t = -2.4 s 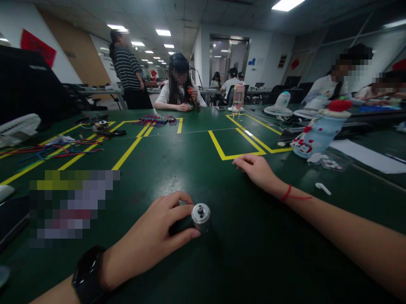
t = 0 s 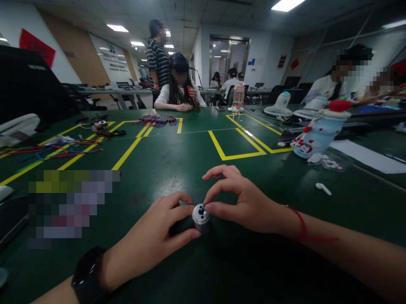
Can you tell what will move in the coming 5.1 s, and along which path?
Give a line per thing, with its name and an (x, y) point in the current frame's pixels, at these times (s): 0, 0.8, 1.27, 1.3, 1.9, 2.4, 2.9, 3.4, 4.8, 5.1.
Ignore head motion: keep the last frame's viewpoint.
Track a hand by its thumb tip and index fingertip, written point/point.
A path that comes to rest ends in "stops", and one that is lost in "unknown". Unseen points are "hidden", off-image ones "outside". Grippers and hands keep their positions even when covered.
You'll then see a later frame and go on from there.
small metal ring gear: (204, 207) (205, 207) (205, 207) (205, 207) (217, 215) (224, 227) (224, 227) (227, 244) (203, 240) (203, 240)
left hand: (197, 232)/(202, 219) (199, 228)/(204, 218) (200, 228)/(204, 217) (200, 227)/(205, 217) (200, 223)/(204, 214) (196, 236)/(201, 224) (217, 252)/(216, 229) (203, 282)/(205, 252) (201, 290)/(205, 257) (204, 291)/(208, 261)
right hand: (209, 211)/(209, 205) (245, 154)/(243, 159) (214, 204)/(209, 198) (211, 207)/(206, 199) (222, 220)/(218, 215) (237, 167)/(236, 171) (252, 155)/(250, 159) (243, 268)/(232, 245) (264, 146)/(258, 159) (243, 225)/(234, 203)

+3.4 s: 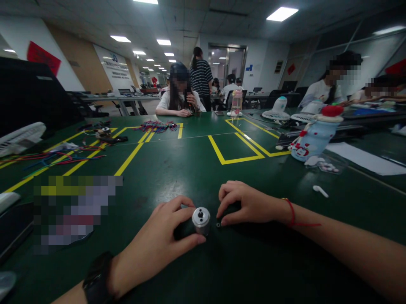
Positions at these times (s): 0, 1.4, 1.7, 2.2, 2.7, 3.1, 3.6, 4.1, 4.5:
small metal ring gear: (218, 225) (201, 216) (201, 216) (202, 212) (224, 210) (228, 220) (228, 221) (228, 221) (215, 206)
left hand: (202, 238)/(203, 224) (200, 241)/(203, 225) (202, 242)/(204, 227) (202, 233)/(205, 219) (213, 232)/(214, 220) (216, 229)/(217, 217) (212, 230)/(214, 219) (210, 229)/(212, 218) (214, 227)/(216, 215)
right hand: (224, 229)/(219, 220) (243, 157)/(241, 165) (225, 206)/(222, 195) (202, 223)/(196, 208) (228, 213)/(226, 211) (234, 225)/(229, 220) (246, 164)/(244, 169) (235, 219)/(227, 208) (221, 209)/(218, 205)

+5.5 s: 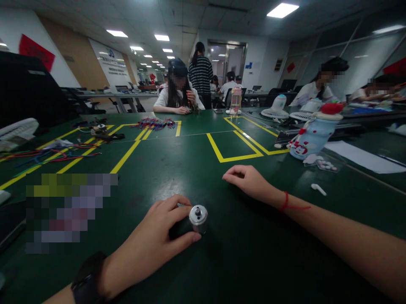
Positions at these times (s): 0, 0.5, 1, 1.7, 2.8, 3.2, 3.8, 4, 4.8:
small metal ring gear: (198, 211) (204, 193) (214, 214) (214, 214) (214, 214) (214, 214) (201, 208) (203, 215) (218, 221)
left hand: (196, 233)/(198, 221) (195, 224)/(197, 213) (199, 216)/(200, 208) (193, 230)/(196, 219) (196, 229)/(199, 219) (195, 228)/(199, 217) (188, 229)/(191, 219) (188, 221)/(191, 213) (200, 228)/(203, 217)
right hand: (225, 177)/(225, 180) (206, 198)/(203, 194) (216, 204)/(212, 198) (223, 191)/(222, 186) (241, 156)/(238, 162) (227, 171)/(227, 175) (203, 211)/(201, 208) (207, 219)/(204, 215) (238, 165)/(237, 167)

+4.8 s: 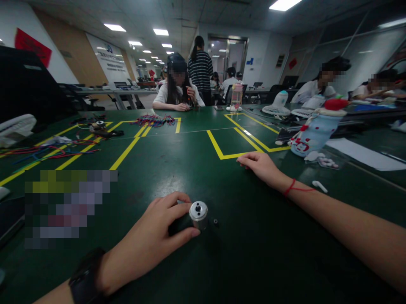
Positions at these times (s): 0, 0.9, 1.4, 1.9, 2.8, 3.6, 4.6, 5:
small metal ring gear: (216, 221) (194, 205) (190, 206) (190, 206) (209, 210) (215, 218) (194, 207) (187, 207)
left hand: (195, 229)/(199, 217) (191, 231)/(196, 216) (186, 228)/(191, 217) (187, 227)/(191, 216) (193, 217)/(196, 208) (194, 225)/(198, 214) (190, 231)/(195, 218) (182, 226)/(187, 214)
right hand: (239, 158)/(238, 162) (197, 212)/(193, 205) (238, 149)/(237, 154) (221, 167)/(222, 170) (214, 215)/(208, 211) (232, 165)/(231, 168) (198, 208)/(197, 202) (239, 146)/(239, 152)

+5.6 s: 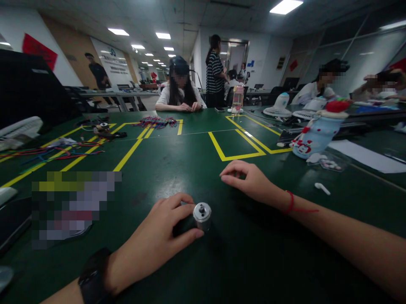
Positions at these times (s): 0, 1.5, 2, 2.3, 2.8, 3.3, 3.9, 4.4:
small metal ring gear: (202, 209) (202, 209) (217, 201) (209, 205) (212, 209) (212, 209) (212, 209) (225, 213)
left hand: (198, 230)/(203, 220) (210, 228)/(212, 217) (203, 224)/(206, 214) (207, 227)/(210, 215) (216, 228)/(219, 217) (213, 232)/(216, 220) (206, 232)/(209, 221) (210, 233)/(213, 221)
right hand: (224, 180)/(223, 178) (250, 159)/(249, 161) (220, 204)/(217, 200) (216, 207)/(212, 204) (232, 195)/(226, 192) (246, 161)/(241, 167) (218, 200)/(213, 190) (233, 220)/(226, 215)

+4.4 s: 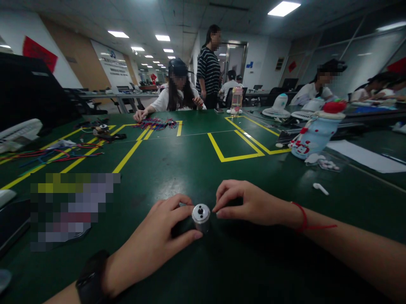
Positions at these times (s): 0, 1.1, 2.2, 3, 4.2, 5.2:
small metal ring gear: (214, 213) (215, 223) (198, 205) (195, 210) (195, 210) (211, 202)
right hand: (217, 218)/(212, 214) (236, 161)/(233, 166) (199, 210)/(196, 204) (233, 159)/(230, 164) (216, 204)/(213, 193) (214, 208)/(212, 205)

